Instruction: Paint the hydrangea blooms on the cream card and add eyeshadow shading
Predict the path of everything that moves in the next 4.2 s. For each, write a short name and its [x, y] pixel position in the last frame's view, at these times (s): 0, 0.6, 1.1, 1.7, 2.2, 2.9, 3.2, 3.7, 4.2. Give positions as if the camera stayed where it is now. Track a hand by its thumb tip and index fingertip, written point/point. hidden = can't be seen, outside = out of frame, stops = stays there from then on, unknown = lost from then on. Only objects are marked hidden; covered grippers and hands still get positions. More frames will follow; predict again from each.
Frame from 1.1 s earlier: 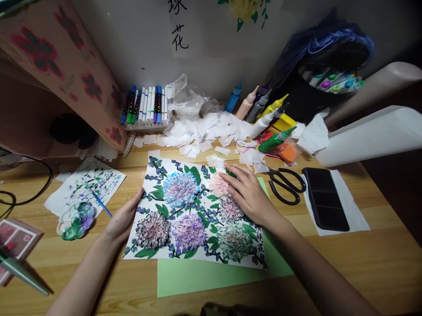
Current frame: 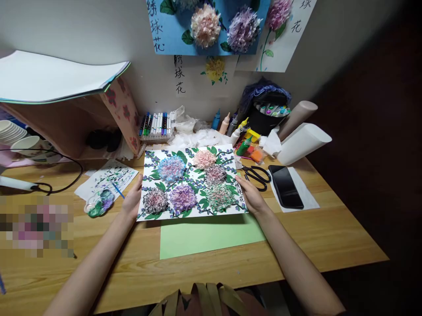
cream card with hydrangea flowers: [191, 183] [191, 182] [203, 177] [202, 175] [200, 174] [205, 184] [197, 181] [198, 173] [197, 177]
left hand: [146, 176]/[163, 170] [146, 178]/[164, 173] [152, 187]/[163, 178] [149, 193]/[159, 179] [149, 193]/[156, 181] [166, 207]/[174, 196] [151, 207]/[157, 195] [141, 191]/[148, 178] [147, 193]/[153, 180]
right hand: [236, 177]/[229, 176] [234, 178]/[229, 177] [240, 175]/[237, 171] [241, 176]/[238, 174] [245, 175]/[235, 174] [231, 185]/[220, 190] [228, 184]/[220, 186] [242, 177]/[239, 174] [238, 178]/[235, 174]

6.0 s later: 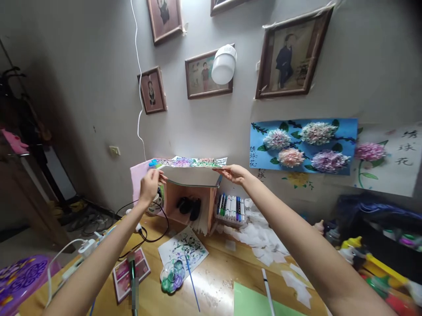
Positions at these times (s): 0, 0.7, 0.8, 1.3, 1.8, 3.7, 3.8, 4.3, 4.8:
cream card with hydrangea flowers: [189, 162] [188, 169] [189, 170] [189, 169] [202, 172] [204, 165] [194, 165] [186, 171] [188, 170]
left hand: [162, 171]/[166, 172] [212, 184]/[208, 177] [212, 182]/[208, 177] [209, 187]/[206, 187] [156, 182]/[174, 181] [158, 162]/[166, 157] [149, 160]/[158, 156] [214, 186]/[214, 178] [212, 179]/[210, 179]
right hand: [221, 158]/[217, 159] [222, 179]/[223, 181] [221, 179]/[222, 181] [218, 180]/[223, 181] [237, 183]/[237, 178] [244, 175]/[242, 180] [229, 168]/[226, 170] [218, 171]/[215, 173] [222, 184]/[220, 184]

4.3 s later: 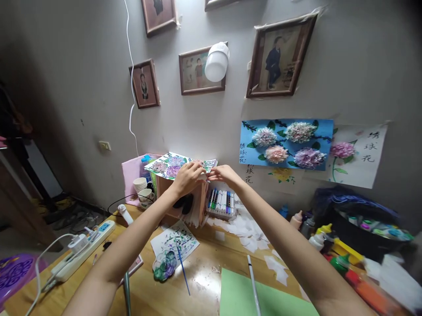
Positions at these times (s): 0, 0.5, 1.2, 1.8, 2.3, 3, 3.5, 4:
left hand: [205, 180]/[205, 173] [203, 174]/[201, 174] [202, 173]/[200, 175] [202, 172]/[200, 174] [204, 175]/[203, 174] [206, 167]/[205, 169] stops
right hand: [209, 167]/[207, 169] [212, 179]/[211, 178] [209, 179]/[206, 182] [206, 175]/[208, 180] [210, 177]/[211, 182] [211, 182]/[210, 180] [209, 171]/[209, 176] [207, 171]/[211, 176]

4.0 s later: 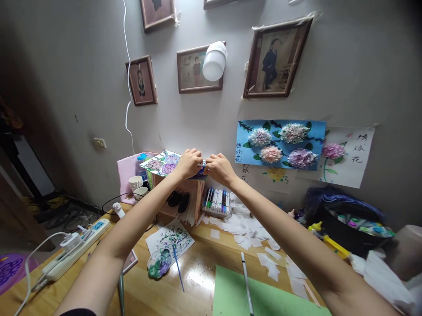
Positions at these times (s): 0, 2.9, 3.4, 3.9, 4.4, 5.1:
purple paper sheet: [201, 173] hidden outside stops
white marker pen with black tip: [247, 283] [228, 269] [225, 270] [231, 273] outside outside
left hand: [201, 165]/[200, 166] [218, 274]/[220, 275] [217, 273]/[219, 270] [223, 277]/[223, 270] outside/[250, 311] outside

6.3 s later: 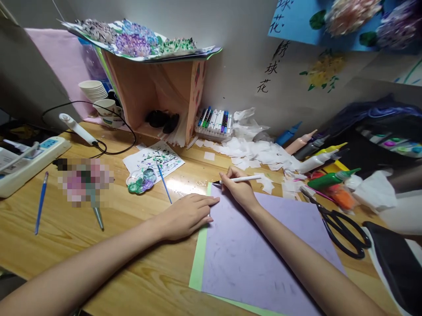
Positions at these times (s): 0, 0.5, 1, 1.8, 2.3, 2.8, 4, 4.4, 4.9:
right hand: [221, 174]/[229, 182] [219, 174]/[227, 183] [219, 173]/[228, 183] [219, 175]/[228, 183] [222, 174]/[229, 182] [220, 177]/[230, 183] [223, 179]/[232, 183] [224, 183]/[235, 185] [230, 190]/[243, 190]

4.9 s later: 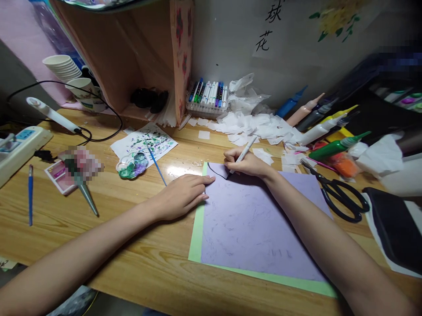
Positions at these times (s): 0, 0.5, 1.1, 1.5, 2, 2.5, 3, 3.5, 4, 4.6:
white marker pen with black tip: [242, 155] [237, 160] [241, 160] [246, 158] [244, 160] [245, 160] [248, 157] [237, 162] [238, 162] [245, 158]
right hand: [225, 168]/[238, 166] [216, 157]/[223, 164] [219, 158]/[229, 168] [226, 161]/[238, 167] [224, 160]/[234, 165] [224, 161]/[233, 166] [228, 156]/[235, 163] [217, 162]/[222, 166] [216, 163]/[223, 167] [224, 159]/[231, 169]

